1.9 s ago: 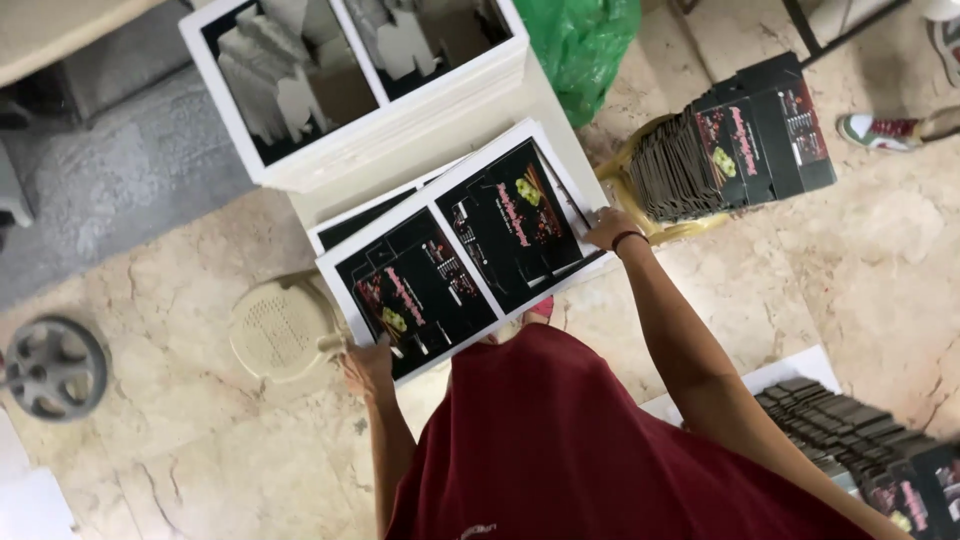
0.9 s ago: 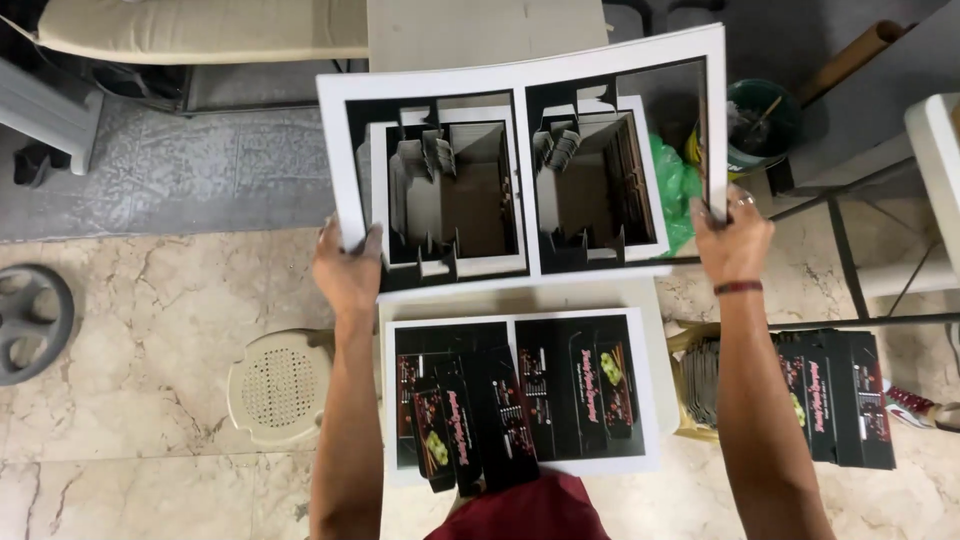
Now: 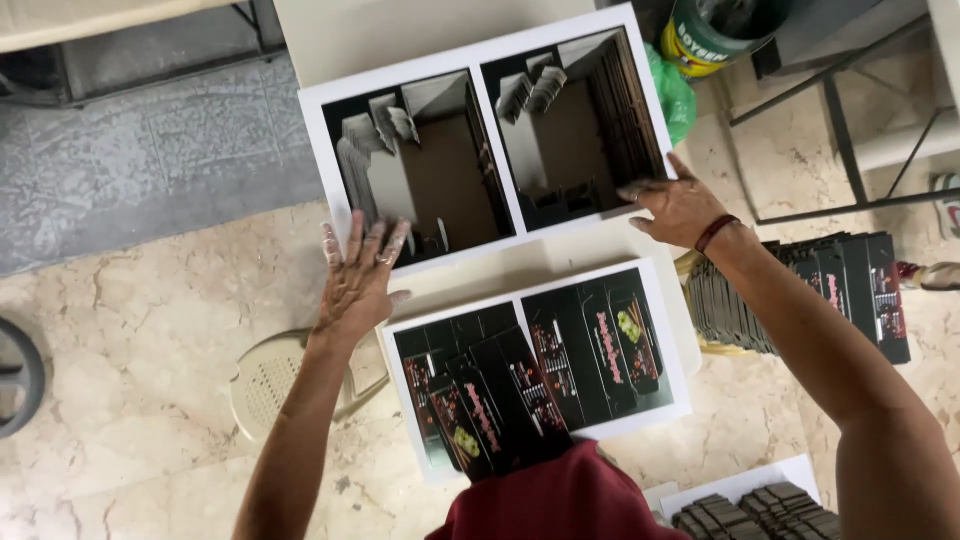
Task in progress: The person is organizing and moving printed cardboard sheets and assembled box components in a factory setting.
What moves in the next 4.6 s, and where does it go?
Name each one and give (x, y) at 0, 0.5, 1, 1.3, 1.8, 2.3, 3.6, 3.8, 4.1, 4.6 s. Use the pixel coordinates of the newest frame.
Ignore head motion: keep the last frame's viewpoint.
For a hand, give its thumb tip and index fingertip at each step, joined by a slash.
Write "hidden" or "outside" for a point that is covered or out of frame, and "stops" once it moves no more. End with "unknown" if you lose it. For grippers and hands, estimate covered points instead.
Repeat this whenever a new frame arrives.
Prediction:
bundle of black printed box blanks: (492, 413) (498, 408) (585, 389) (777, 367) (843, 310) (851, 309) stops
white-bordered die-cut cardboard sheets: (537, 368) (537, 368) (537, 368) (537, 368) (537, 368) (552, 392) (529, 372) (528, 374) stops
left hand: (405, 293)/(402, 221) (490, 436)/(429, 420) (550, 409)/(527, 368) (737, 380)/(714, 325) (777, 365)/(772, 317) (481, 405)/(425, 394) (424, 334)/(423, 319) (424, 323)/(421, 311) (423, 328)/(420, 323) (411, 328)/(415, 327)
right hand: (626, 222)/(624, 192) (572, 428)/(573, 389) (647, 384)/(652, 359) (844, 364)/(849, 349) (873, 314)/(896, 307) (665, 388)/(664, 375) (660, 375)/(683, 371) (659, 376)/(679, 372) stops

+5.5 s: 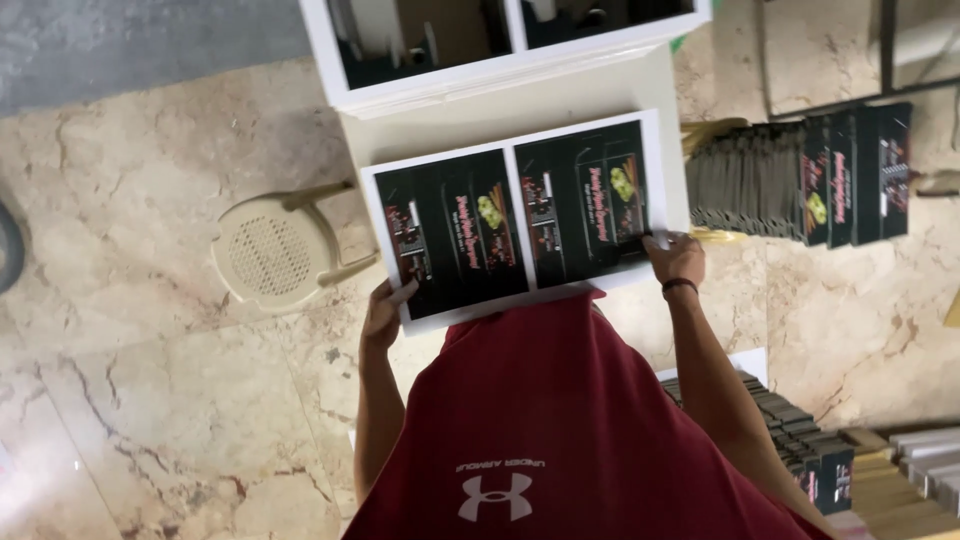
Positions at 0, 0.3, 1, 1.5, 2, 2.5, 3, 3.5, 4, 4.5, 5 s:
white-bordered die-cut cardboard sheets: (519, 219) (526, 227) (531, 238) (535, 232) (536, 249) (558, 253) (557, 246) (548, 245) (543, 233) (545, 236) (536, 246)
left hand: (418, 273)/(416, 263) (418, 273)/(405, 259) (454, 279)/(431, 248) (425, 296)/(424, 294) (400, 329)/(399, 324) (427, 323)/(391, 308) (637, 242)/(576, 188) (599, 266)/(582, 199) (593, 248)/(615, 206) (606, 262)/(616, 210) (537, 274)/(601, 225)
right hand: (647, 238)/(665, 234) (646, 235)/(666, 231) (644, 235)/(666, 230) (644, 235)/(664, 235) (672, 255)/(658, 280) (653, 274)/(645, 276) (630, 267)/(641, 269) (615, 270)/(634, 269) (605, 180)/(626, 193) (651, 191)/(660, 196) (530, 303)/(526, 305)

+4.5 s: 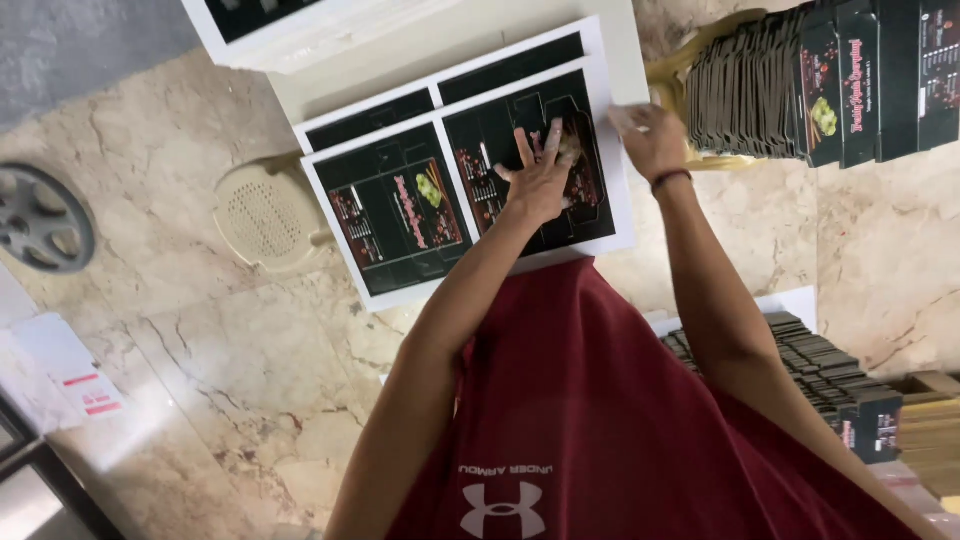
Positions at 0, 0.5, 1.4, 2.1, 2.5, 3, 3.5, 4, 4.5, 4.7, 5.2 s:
white-bordered die-cut cardboard sheets: (458, 183) (463, 190) (468, 192) (471, 194) (471, 186) (469, 191) (474, 193) stops
left hand: (564, 205)/(572, 144) (489, 223)/(553, 163) (509, 203)/(582, 183) (551, 204)/(593, 148) (549, 202)/(594, 150) (556, 193)/(578, 159) (391, 158)/(380, 132) (394, 249)/(410, 179) (397, 259)/(426, 207) (398, 257)/(419, 197) (445, 261)/(450, 194)
right hand: (609, 118)/(623, 123) (491, 253)/(495, 255) (542, 240)/(531, 250) (566, 223)/(556, 231) (562, 221)/(561, 224) (566, 231)/(562, 243) (419, 281)/(423, 298) (392, 290)/(386, 300) (396, 291)/(389, 308) (389, 282)/(390, 289) (440, 285)/(431, 299)

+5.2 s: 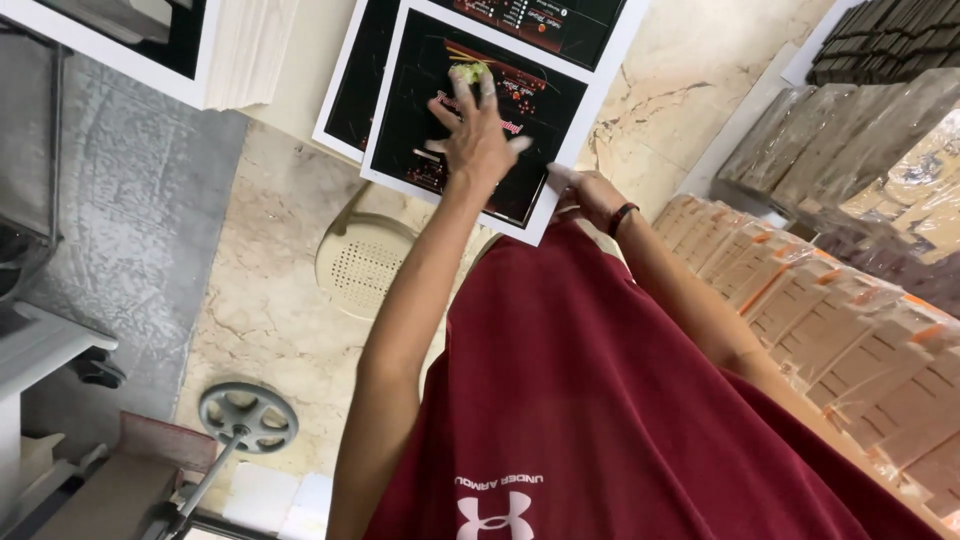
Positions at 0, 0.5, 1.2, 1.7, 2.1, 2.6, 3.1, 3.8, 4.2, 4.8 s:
white-bordered die-cut cardboard sheets: (502, 39) (503, 51) (500, 52) (497, 46) (503, 37) (528, 70) (550, 50) (483, 68) (476, 46) (479, 41)
bundle of black printed box blanks: hidden hidden hidden hidden hidden hidden hidden (424, 137) (436, 124) (444, 116)
left hand: (532, 144)/(481, 73) (551, 138)/(484, 65) (502, 160)/(544, 103) (510, 167)/(529, 123) (516, 160)/(523, 110) (468, 11)/outside (444, 70)/(438, 50) (537, 135)/(566, 137) (608, 29)/(594, 14) outside
right hand: (547, 171)/(550, 195) (540, 171)/(572, 197) (538, 148)/(541, 154) (521, 138)/(539, 152) (525, 121)/(532, 123) (587, 91)/(594, 88) (661, 60)/(661, 30) outside outside outside

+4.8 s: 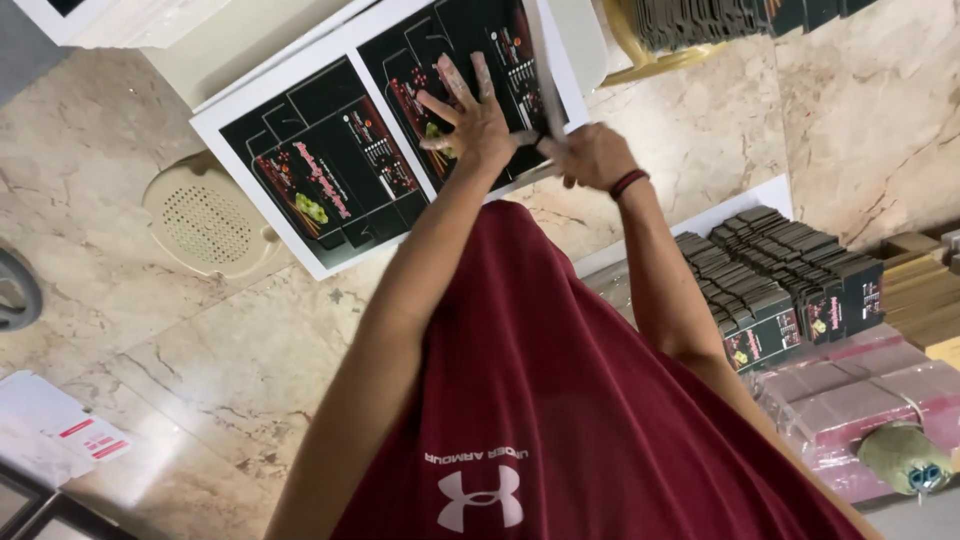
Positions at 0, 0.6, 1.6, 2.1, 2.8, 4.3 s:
white-bordered die-cut cardboard sheets: (394, 132) (418, 144) (414, 141) (417, 137) (415, 138) (439, 73)
bundle of black printed box blanks: (462, 87) (499, 89) (493, 99) (491, 108) (501, 119) outside
bundle of black printed box blanks: (330, 174) (351, 185) (349, 169) (348, 164) (340, 161) (340, 161)
left hand: (530, 138)/(472, 52) (500, 175)/(528, 85) (453, 146)/(537, 130) (462, 150)/(522, 120) (530, 203)/(537, 173) outside
right hand: (536, 142)/(562, 168) (514, 172)/(509, 205) (498, 165)/(494, 206) (511, 175)/(502, 207) (607, 155)/(579, 153) outside

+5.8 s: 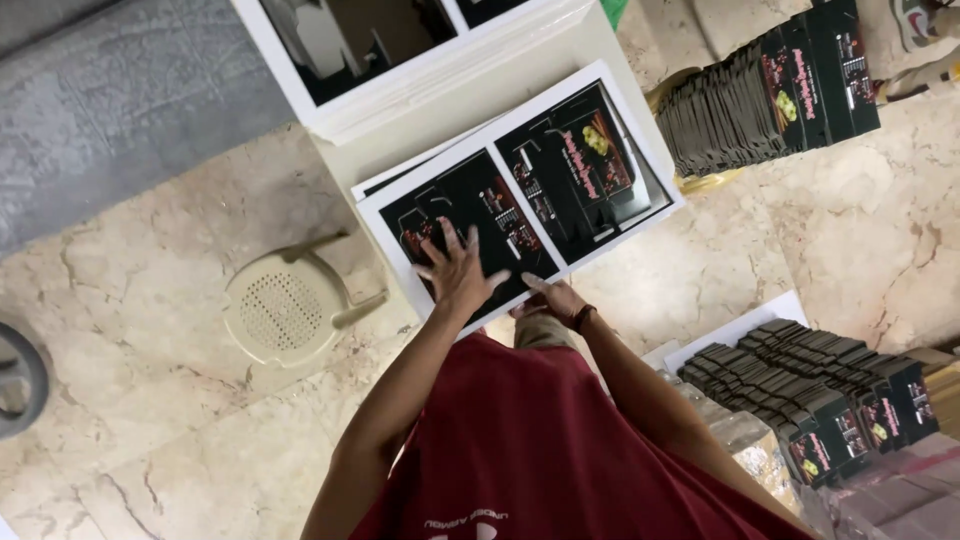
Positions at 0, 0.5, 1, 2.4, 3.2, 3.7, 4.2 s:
white-bordered die-cut cardboard sheets: (526, 207) (533, 214) (548, 216) (552, 204) (563, 197) (530, 87) outside
bundle of black printed box blanks: (462, 240) (471, 244) (483, 242) (478, 249) (485, 242) stops
left hand: (509, 274)/(472, 227) (501, 273)/(481, 229) (506, 299)/(514, 233) (474, 307)/(424, 319) (453, 293)/(422, 295) (404, 222)/(375, 222) (292, 25)/(233, 31)
right hand: (523, 276)/(523, 277) (532, 276)/(533, 303) (508, 293)/(505, 327) (654, 180)/(670, 162) (675, 139)/(685, 128) (698, 36)/(715, 17) outside

